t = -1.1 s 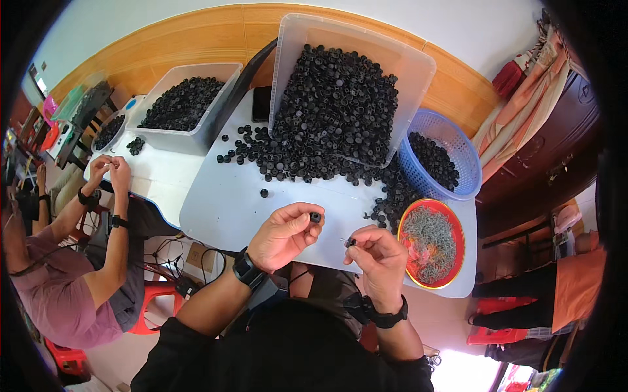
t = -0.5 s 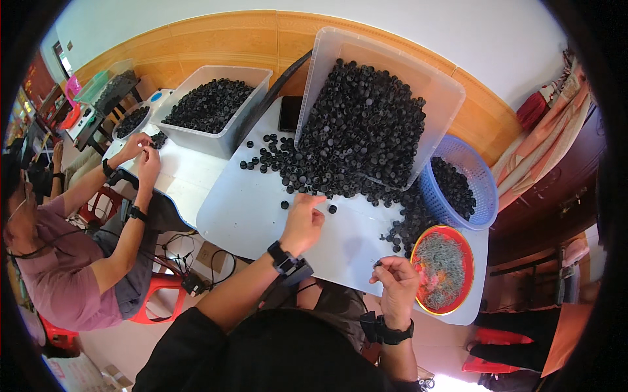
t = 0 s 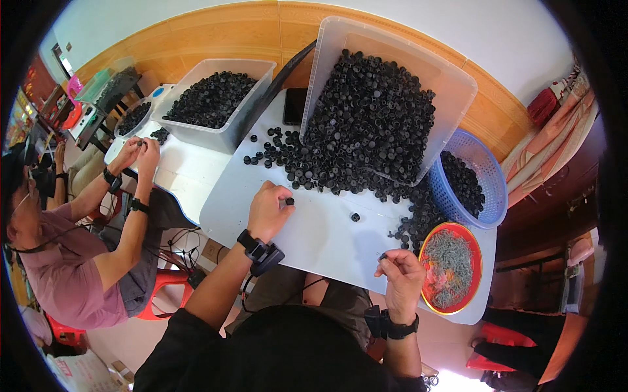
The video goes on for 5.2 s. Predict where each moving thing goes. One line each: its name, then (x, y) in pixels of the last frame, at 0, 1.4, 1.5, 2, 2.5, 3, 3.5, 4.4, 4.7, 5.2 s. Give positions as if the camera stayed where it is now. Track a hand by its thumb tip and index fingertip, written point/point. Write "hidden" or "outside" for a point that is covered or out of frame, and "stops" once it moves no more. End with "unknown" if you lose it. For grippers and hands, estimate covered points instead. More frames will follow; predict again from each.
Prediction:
round black plastic cap: (289, 202) (345, 267) (347, 272) (356, 298) (355, 289) (362, 297) (359, 297) (357, 298) (359, 298) (367, 306)
small black insert with metal spring: (383, 257) (387, 274) (387, 276) (385, 283) (378, 278) (368, 276) (363, 284) (369, 284) (366, 285) (367, 293)
left hand: (290, 208)/(288, 198) (336, 258)/(351, 245) (338, 262)/(353, 250) (350, 284)/(357, 267) (350, 283)/(356, 263) (356, 290)/(366, 273) (349, 287)/(360, 271) (346, 284)/(358, 273) (345, 283)/(358, 269) (351, 292)/(362, 278)
right hand: (385, 262)/(388, 256) (387, 279)/(393, 273) (388, 281)/(393, 274) (389, 289)/(390, 280) (383, 284)/(383, 274) (366, 283)/(372, 274) (362, 292)/(371, 282) (370, 291)/(375, 283) (366, 292)/(374, 285) (366, 298)/(374, 293)

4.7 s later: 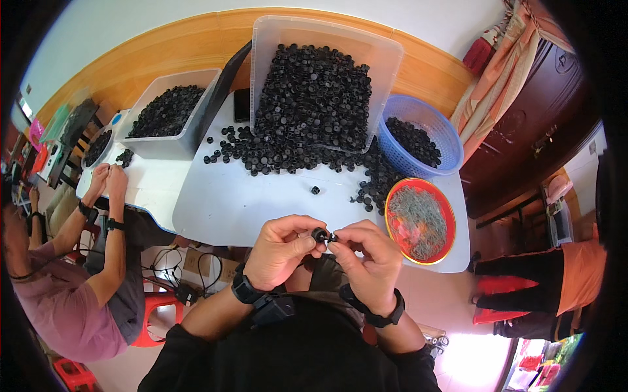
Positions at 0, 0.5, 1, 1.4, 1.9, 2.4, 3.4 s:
round black plastic cap: (319, 234) (325, 240) (326, 242) (326, 243) (324, 247) (324, 240) (322, 234)
left hand: (312, 240)/(321, 225) (320, 249)/(327, 232) (321, 251)/(326, 233) (320, 249)/(326, 234) (317, 254)/(324, 238) (318, 247)/(328, 230) (315, 237)/(326, 226)
right hand: (334, 245)/(339, 235) (335, 250)/(340, 241) (334, 252)/(338, 241) (332, 252)/(338, 242) (327, 256)/(334, 246) (326, 249)/(328, 239) (321, 241)/(329, 237)

